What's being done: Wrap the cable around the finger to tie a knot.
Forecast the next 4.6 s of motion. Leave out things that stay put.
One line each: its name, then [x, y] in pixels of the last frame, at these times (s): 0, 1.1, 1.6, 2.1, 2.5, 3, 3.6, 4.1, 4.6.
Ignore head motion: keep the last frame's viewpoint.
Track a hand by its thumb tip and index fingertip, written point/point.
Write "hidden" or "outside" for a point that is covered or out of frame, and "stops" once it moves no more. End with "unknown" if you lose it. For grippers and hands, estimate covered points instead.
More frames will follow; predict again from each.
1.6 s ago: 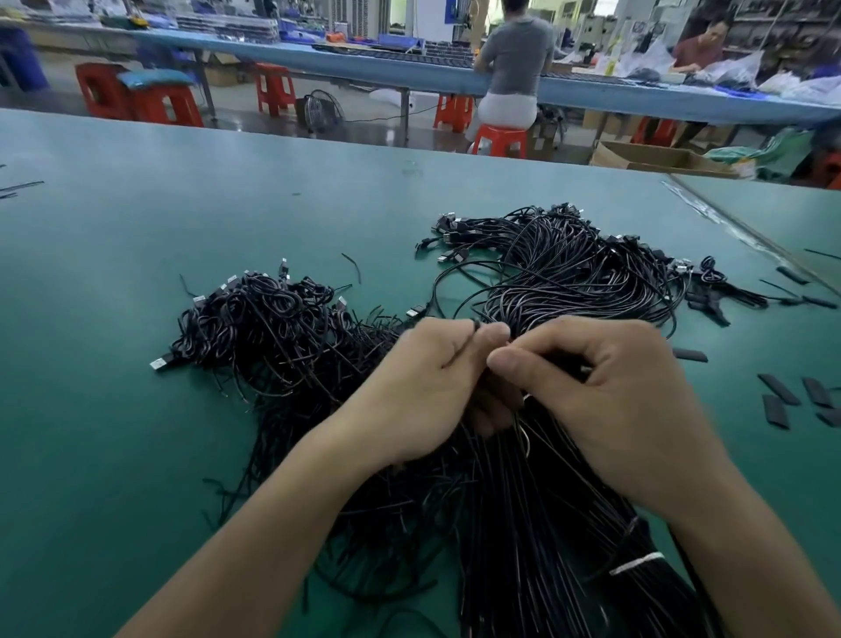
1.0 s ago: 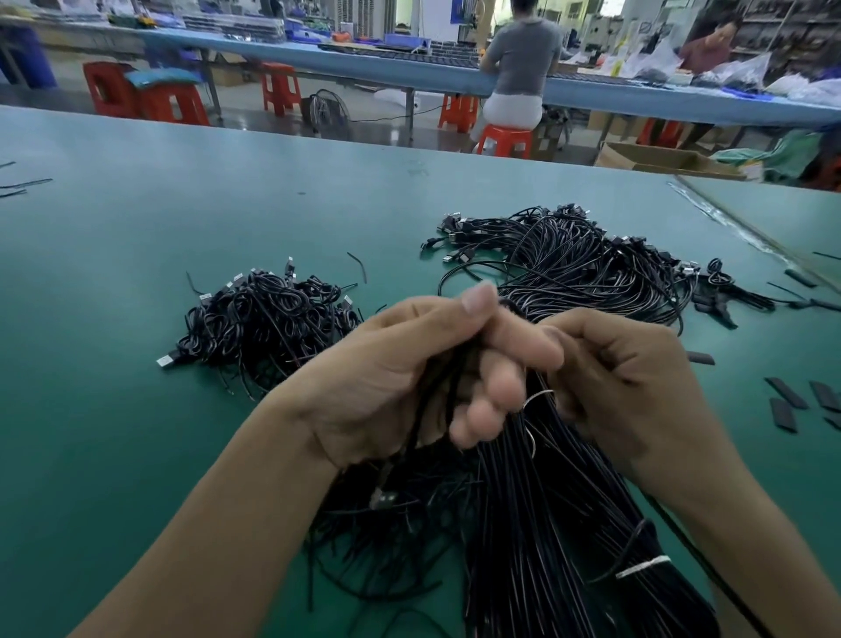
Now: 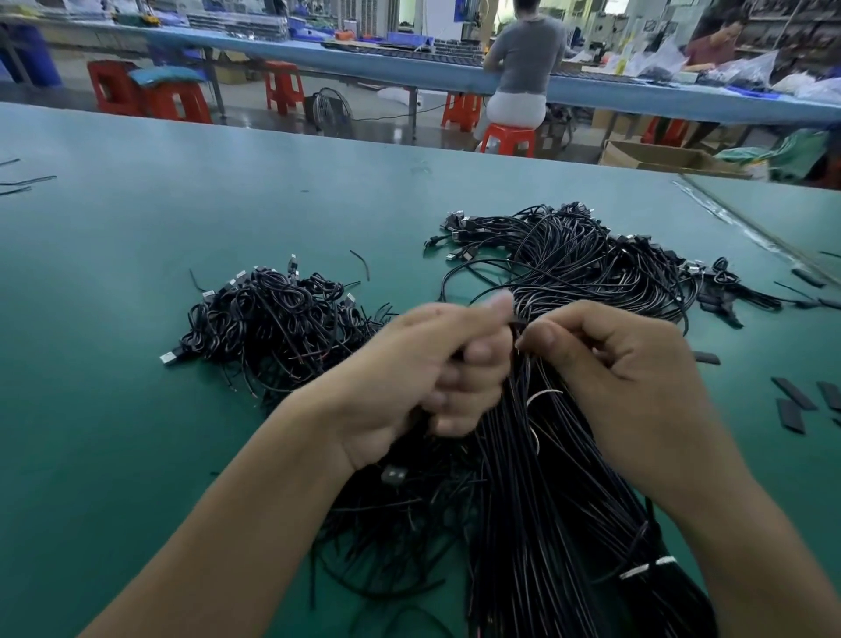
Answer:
black USB cable: [453, 375] [461, 397] [471, 392] [486, 369] [391, 316] [416, 318] [440, 306] [507, 342] [481, 312]
black twist tie: hidden hidden hidden hidden hidden hidden [544, 339] [527, 325] [455, 303]
left hand: [509, 289]/[478, 356] [526, 316]/[468, 375] [514, 314]/[486, 389] [571, 428]/[525, 381] [420, 286]/[402, 308] [458, 252]/[420, 330] [464, 250]/[450, 337] [501, 305]/[515, 397] [471, 272]/[500, 346]
right hand: [523, 324]/[519, 343] [516, 373]/[532, 361] [505, 355]/[518, 361] [515, 328]/[529, 331] [451, 422]/[464, 421] [422, 460]/[427, 462] [544, 331]/[557, 333] [528, 310]/[571, 312] [486, 337]/[513, 341]

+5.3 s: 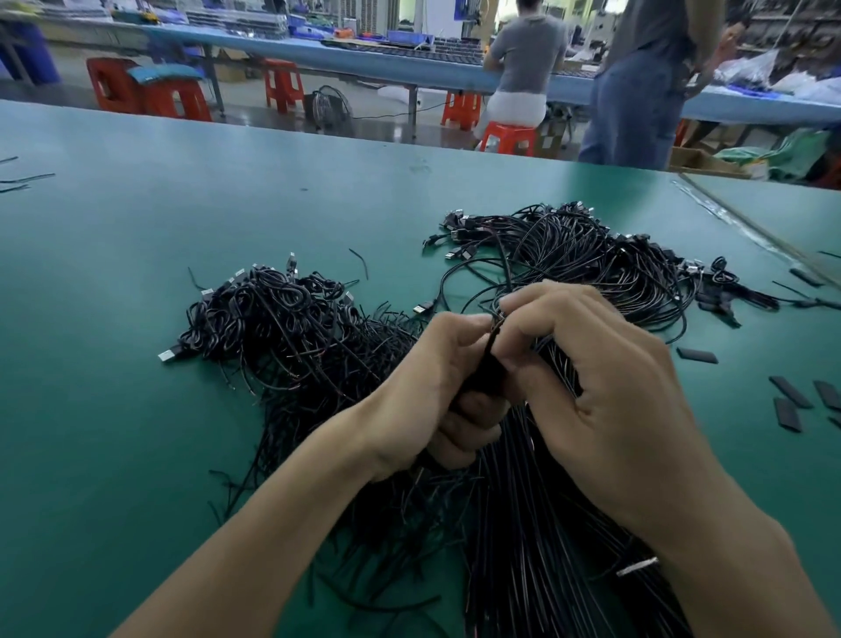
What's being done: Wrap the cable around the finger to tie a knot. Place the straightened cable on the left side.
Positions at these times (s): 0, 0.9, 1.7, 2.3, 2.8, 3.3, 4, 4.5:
black USB cable: [486, 368] [522, 403] [487, 383] [495, 383] [491, 401] [506, 417] [483, 390] [528, 317]
black twist tie: [497, 320] [518, 385] [499, 374] [503, 375] [499, 380] hidden hidden [534, 330]
left hand: [489, 318]/[499, 390] [506, 400]/[507, 427] [485, 375]/[497, 392] [481, 377]/[487, 382] [492, 393]/[494, 406] [499, 425]/[516, 442] [494, 372]/[500, 380] [533, 345]/[525, 308]
right hand: [512, 352]/[497, 351] [528, 376]/[523, 374] [502, 381]/[494, 372] [507, 401]/[506, 381] [499, 392]/[501, 391] [500, 403]/[501, 405] [509, 364]/[507, 357] [541, 312]/[561, 314]

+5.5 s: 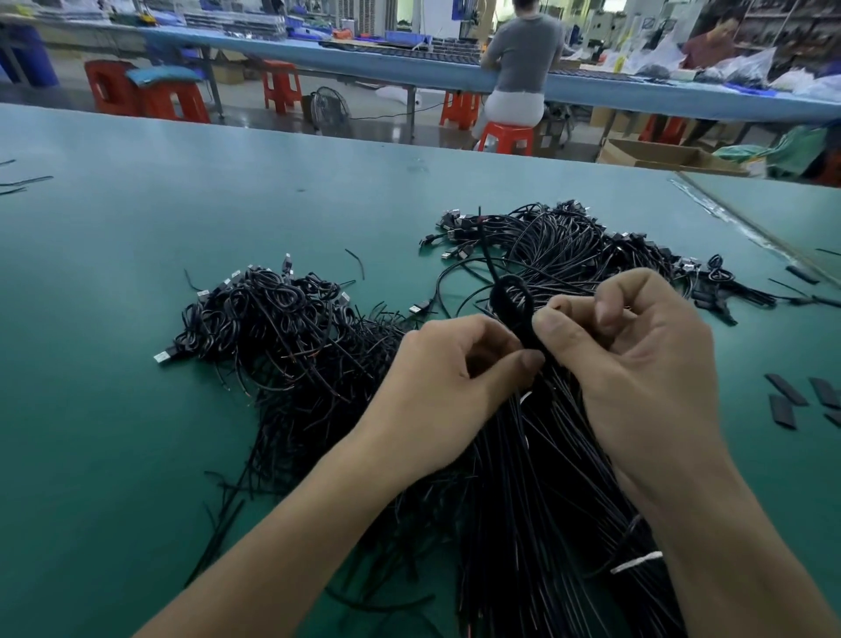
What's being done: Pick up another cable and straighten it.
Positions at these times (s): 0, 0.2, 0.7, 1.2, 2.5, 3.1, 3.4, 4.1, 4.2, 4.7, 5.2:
black USB cable: [519, 320] [490, 339] [499, 372] [502, 327] [491, 372] [494, 344] [486, 355] [475, 330] [476, 332] [487, 323] [292, 249]
black twist tie: [532, 332] [506, 328] [510, 329] [515, 330] hidden [503, 338] [503, 332] [493, 334] [493, 333] [497, 343] hidden
left hand: [543, 352]/[530, 366] [500, 335]/[516, 357] [510, 294]/[523, 356] [512, 337]/[538, 374] [524, 341]/[507, 328] [483, 336]/[484, 370] [469, 330]/[488, 341] [426, 255]/[521, 324] [468, 282]/[506, 301] [492, 348]/[487, 302] [296, 254]/[289, 222]
right hand: [535, 317]/[597, 320] [505, 332]/[566, 332] [523, 336]/[576, 346] [515, 325]/[588, 336] [486, 368]/[536, 382] [503, 337]/[579, 361] [498, 337]/[562, 364] [496, 337]/[554, 367] [497, 337]/[559, 369] [488, 353]/[536, 347] [508, 383]/[507, 374]

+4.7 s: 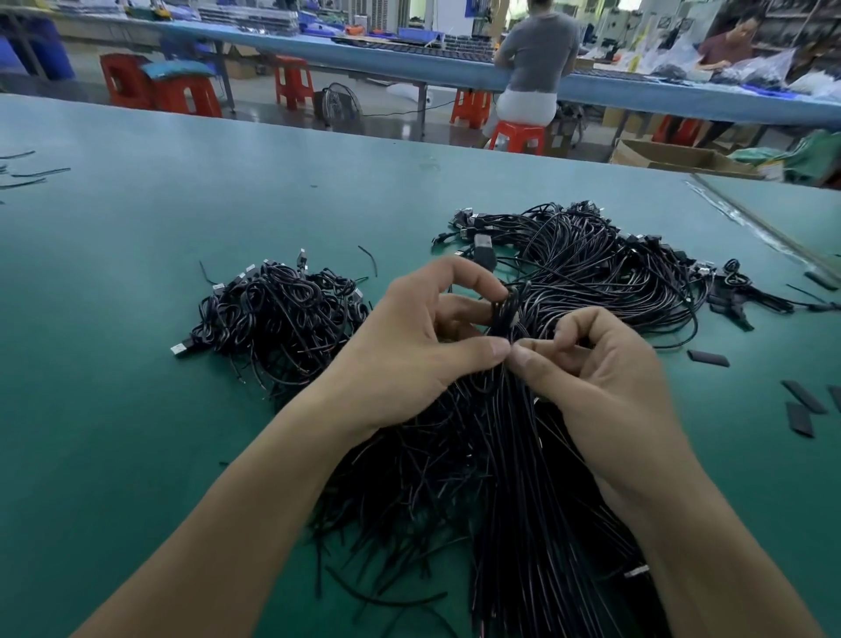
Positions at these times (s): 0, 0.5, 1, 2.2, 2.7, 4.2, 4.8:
black USB cable: [506, 322] [311, 244] hidden [302, 284] [302, 284] hidden hidden
black USB cable: hidden hidden [527, 378] [528, 394] [524, 388] [410, 329] [494, 342]
left hand: [511, 347]/[507, 301] [314, 249]/[307, 217] [374, 262]/[383, 242] [534, 399]/[539, 385] [517, 435]/[524, 391] [275, 203]/[346, 227] [458, 290]/[431, 298]
right hand: [505, 352]/[555, 348] [522, 383]/[521, 374] [521, 377]/[520, 384] [529, 391]/[523, 368] [525, 374]/[520, 393] [497, 361]/[461, 364] [528, 396]/[512, 303]

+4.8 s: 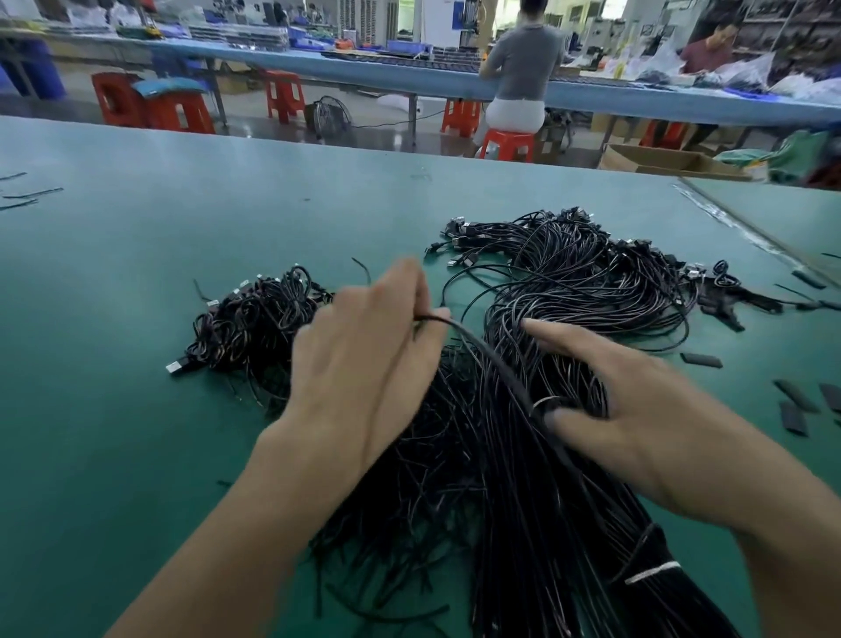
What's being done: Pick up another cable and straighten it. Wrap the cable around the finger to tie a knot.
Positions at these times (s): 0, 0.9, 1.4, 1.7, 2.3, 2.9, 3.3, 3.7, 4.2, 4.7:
black USB cable: [486, 353] [488, 347] [546, 342] [468, 395] [499, 391] [448, 362] [476, 391] [430, 346] [476, 396] [479, 392]
left hand: [450, 303]/[423, 312] [487, 330]/[454, 344] [550, 370]/[504, 458] [496, 264]/[532, 303] [512, 340]/[538, 406] [431, 246]/[513, 257] [507, 326]/[527, 420] [446, 234]/[484, 257] [509, 330]/[519, 425] [514, 317]/[475, 393]
right hand: [523, 405]/[503, 313] [497, 358]/[502, 399] [582, 296]/[542, 308] [453, 413]/[455, 438] [501, 353]/[509, 371] [462, 367]/[467, 412] [490, 340]/[497, 367] [475, 355]/[459, 380] [501, 360]/[503, 392] [503, 345]/[519, 361]

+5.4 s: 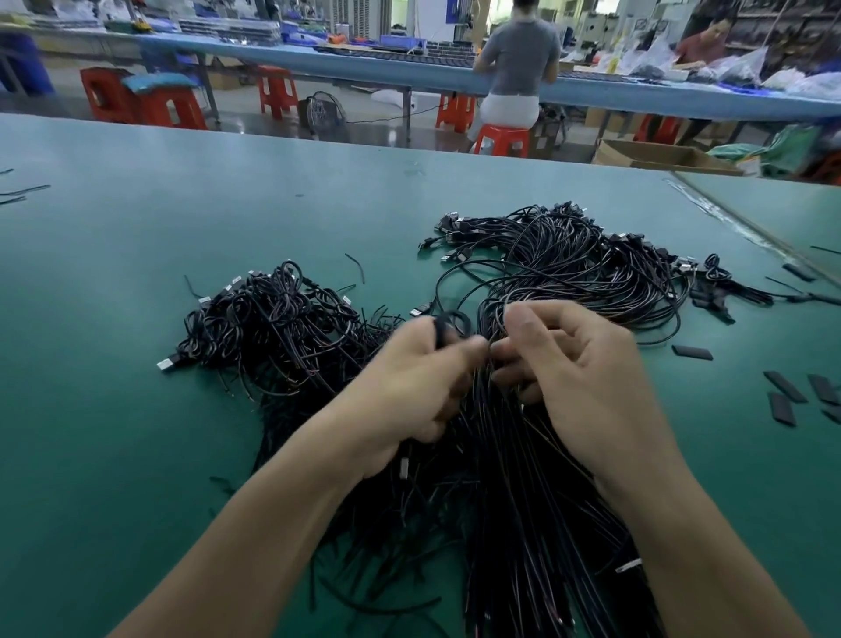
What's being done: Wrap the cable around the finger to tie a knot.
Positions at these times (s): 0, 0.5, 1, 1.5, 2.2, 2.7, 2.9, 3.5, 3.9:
black USB cable: [447, 355] [396, 323] [399, 311] [426, 304] [450, 305] [487, 327] [486, 319] [459, 322] [463, 320]
black twist tie: hidden hidden hidden hidden [520, 305] [449, 294] [451, 313] [438, 309] [446, 314]
left hand: [486, 339]/[469, 358] [400, 262]/[402, 316] [384, 250]/[411, 313] [415, 249]/[419, 336] [438, 241]/[446, 342] [483, 290]/[493, 329] [472, 279]/[524, 293] [448, 270]/[522, 291] [456, 270]/[517, 259]
right hand: [506, 305]/[498, 327] [425, 430]/[410, 407] [446, 398]/[441, 391] [438, 419]/[435, 421] [534, 309]/[522, 296] [507, 316]/[488, 314] [499, 346]/[464, 337] [487, 328]/[493, 317] [486, 326]/[482, 343]

